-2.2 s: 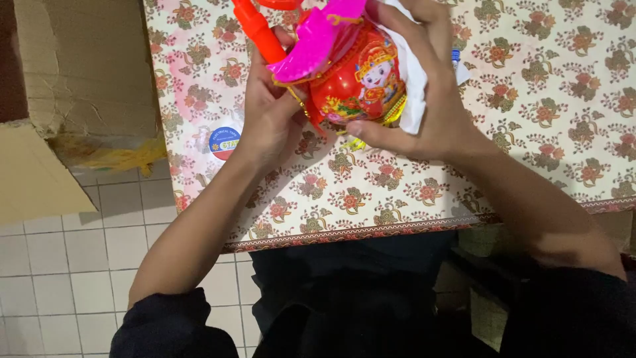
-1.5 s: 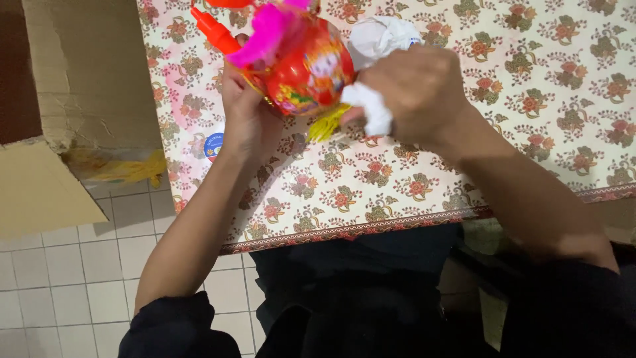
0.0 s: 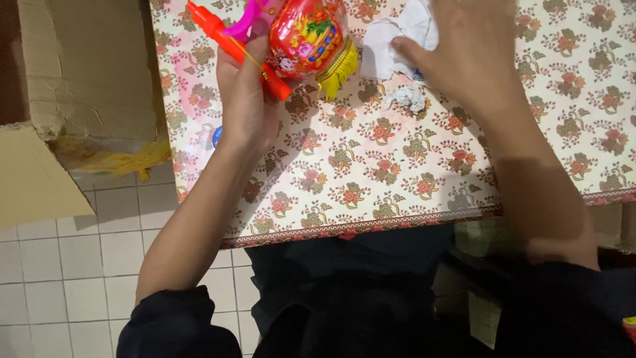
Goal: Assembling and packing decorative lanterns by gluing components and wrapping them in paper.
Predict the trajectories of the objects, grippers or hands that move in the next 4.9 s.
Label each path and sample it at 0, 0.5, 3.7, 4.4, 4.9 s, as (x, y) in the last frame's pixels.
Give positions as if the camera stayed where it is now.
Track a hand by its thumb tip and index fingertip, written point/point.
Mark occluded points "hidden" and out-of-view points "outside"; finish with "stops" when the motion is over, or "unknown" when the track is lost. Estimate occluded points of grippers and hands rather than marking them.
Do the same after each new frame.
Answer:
red lantern with pink top and yellow fringe: (306, 36) (333, 41) hidden hidden hidden
white tissue: (417, 25) (433, 8) stops
left hand: (264, 35)/(255, 21) (282, 37)/(278, 22) unknown
right hand: (388, 42)/outside (419, 2)/outside unknown

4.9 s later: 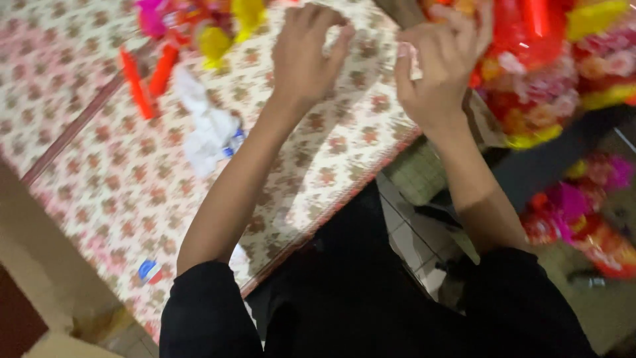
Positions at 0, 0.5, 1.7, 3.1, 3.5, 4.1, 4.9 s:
red lantern with pink top and yellow fringe: (186, 22) (186, 22) (186, 60) hidden (113, 143) (41, 160) (30, 199)
red lantern with pink top and yellow fringe: (221, 6) (221, 6) (253, 36) (303, 54) stops
orange plastic handle tube: (136, 87) (136, 87) (136, 87) hidden hidden (180, 110) (197, 138)
orange pointed handle cap: (126, 58) (126, 58) (126, 58) hidden hidden hidden (169, 123)
left hand: (344, 31)/(342, 25) (215, 38)/outside (216, 70)/(182, 40) unknown
right hand: (403, 44)/(401, 39) (230, 33)/(229, 26) (239, 49)/outside (186, 127)/(181, 80) (175, 118)/(168, 116) (176, 96)/(175, 64) (150, 124)/(152, 123)

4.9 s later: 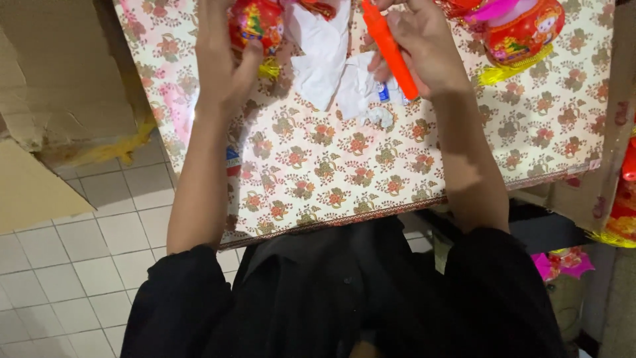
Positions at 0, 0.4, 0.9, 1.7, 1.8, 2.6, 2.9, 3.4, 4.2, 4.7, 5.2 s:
red lantern with pink top and yellow fringe: (256, 26) outside stops
orange plastic handle tube: (395, 58) (391, 72) (362, 71) (357, 69) (355, 68) (356, 62) (349, 64) (353, 67) (372, 44) (381, 24) (341, 85)
orange pointed handle cap: (371, 14) (353, 45) (327, 76) (322, 73) (321, 71) (315, 60) (318, 62) (319, 61) (311, 56) (308, 68) (313, 67)
left hand: (257, 32)/outside (304, 50)/(291, 8) (346, 81)/(337, 59) (335, 72)/(331, 57) (338, 78)/(329, 57) (328, 66)/(322, 46) (328, 56)/(326, 47) (325, 58)/(324, 44) (322, 62)/(316, 45) (312, 83)/(326, 67) (349, 95)/(348, 53)
right hand: (386, 13)/(376, 9) (372, 61)/(356, 38) (359, 68)/(356, 80) (367, 48)/(369, 71) (364, 50)/(376, 79) (344, 77)/(352, 50) (345, 69)/(342, 46) (349, 72)/(352, 53) (367, 50)/(383, 37) (376, 38)/(385, 18) (341, 97)/(340, 73)

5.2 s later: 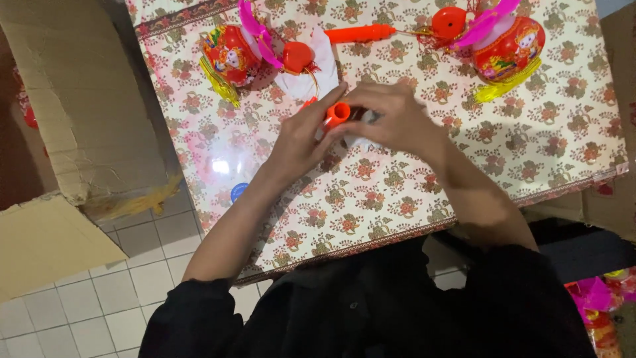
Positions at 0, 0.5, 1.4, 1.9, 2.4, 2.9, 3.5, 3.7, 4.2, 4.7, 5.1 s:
orange plastic handle tube: (336, 114) (331, 113) (333, 114) (335, 116) (326, 109) (318, 125) (329, 132) (327, 129) (324, 130) (329, 136) (329, 134)
blue and white AA battery: (381, 113) (380, 108) (367, 101) (357, 111) hidden hidden hidden hidden hidden hidden hidden
blue and white AA battery: hidden hidden (398, 103) (400, 106) (401, 108) (402, 109) (406, 80) (389, 81) (363, 137) (371, 148) (367, 139)
left hand: (346, 124)/(340, 87) (337, 122)/(340, 102) (335, 124)/(338, 105) (338, 124)/(341, 103) (330, 117)/(328, 104) (321, 116)/(319, 114) (324, 122)/(328, 121) (325, 122)/(326, 119) (325, 121)/(324, 121) (335, 123)/(327, 127) (335, 123)/(328, 125)
right hand: (338, 126)/(336, 105) (376, 120)/(378, 98) (358, 105)/(359, 97) (340, 129)/(352, 104) (373, 96)/(371, 84) (397, 113)/(424, 120) (402, 90)/(410, 72) (388, 87)/(391, 67) (362, 153)/(365, 127) (366, 161)/(422, 152) (394, 146)/(387, 139)

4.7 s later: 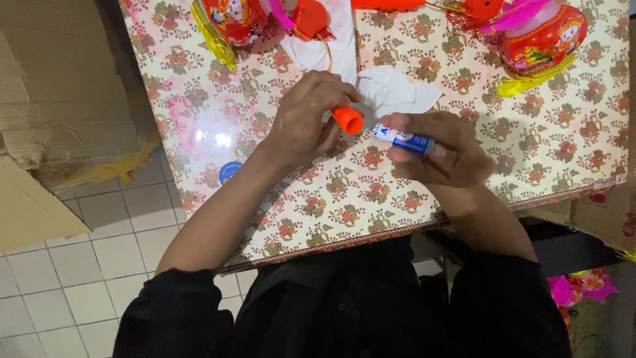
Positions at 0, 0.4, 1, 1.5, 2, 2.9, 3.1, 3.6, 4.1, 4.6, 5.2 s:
orange plastic handle tube: (347, 118) (348, 117) (347, 111) (291, 62) (315, 82) (312, 78) (314, 82) (310, 85) (324, 73) (328, 72) (330, 71)
orange pointed handle cap: hidden (326, 77) (326, 77) (326, 77) (331, 77) (339, 78) (335, 84) (344, 85) (353, 71) (360, 70) (366, 67)
blue and white AA battery: (402, 139) (394, 127) (366, 119) (304, 60) (329, 83) hidden hidden hidden hidden hidden hidden
left hand: (355, 104)/(347, 108) (355, 104)/(348, 105) (347, 100)/(352, 101) (311, 69)/(302, 64) (331, 89)/(308, 84) (310, 88)/(313, 70) (317, 88)/(308, 84) (309, 94)/(312, 73) (324, 72)/(311, 70) (322, 75)/(313, 74) (325, 75)/(322, 65)
right hand: (388, 152)/(470, 152) (422, 138)/(417, 130) (357, 129)/(371, 123) (386, 52)/(372, 51) (340, 88)/(331, 74) (335, 86)/(338, 68) (333, 87)/(336, 76) (335, 89)/(336, 75) (347, 76)/(346, 61) (357, 71)/(353, 57) (359, 67)/(358, 55)

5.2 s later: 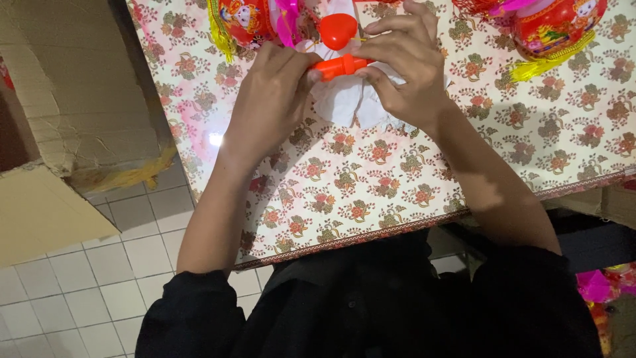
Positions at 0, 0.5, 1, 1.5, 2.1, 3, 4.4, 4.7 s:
red lantern with pink top and yellow fringe: (245, 18) (245, 18) (245, 18) (245, 18) (264, 24) (348, 97) (376, 62) (377, 62)
orange plastic handle tube: (327, 70) (327, 69) (326, 69) (324, 77) (341, 63) (269, 67) (302, 32) (306, 36)
orange pointed handle cap: (356, 64) (354, 66) (354, 66) (358, 66) (367, 45) (251, 24) hidden (317, 8)
left hand: (321, 74)/(319, 64) (322, 74)/(319, 63) (325, 77)/(317, 65) (335, 87)/(325, 57) (339, 80)/(340, 44) (269, 77)/(282, 32) (297, 49)/(323, 36) (303, 53)/(325, 39)
right hand: (355, 63)/(353, 52) (354, 66)/(353, 55) (355, 67)/(354, 55) (358, 70)/(356, 57) (394, 59)/(393, 0) (365, 130)/(349, 58) (404, 16)/(397, 7) (403, 19)/(396, 6)

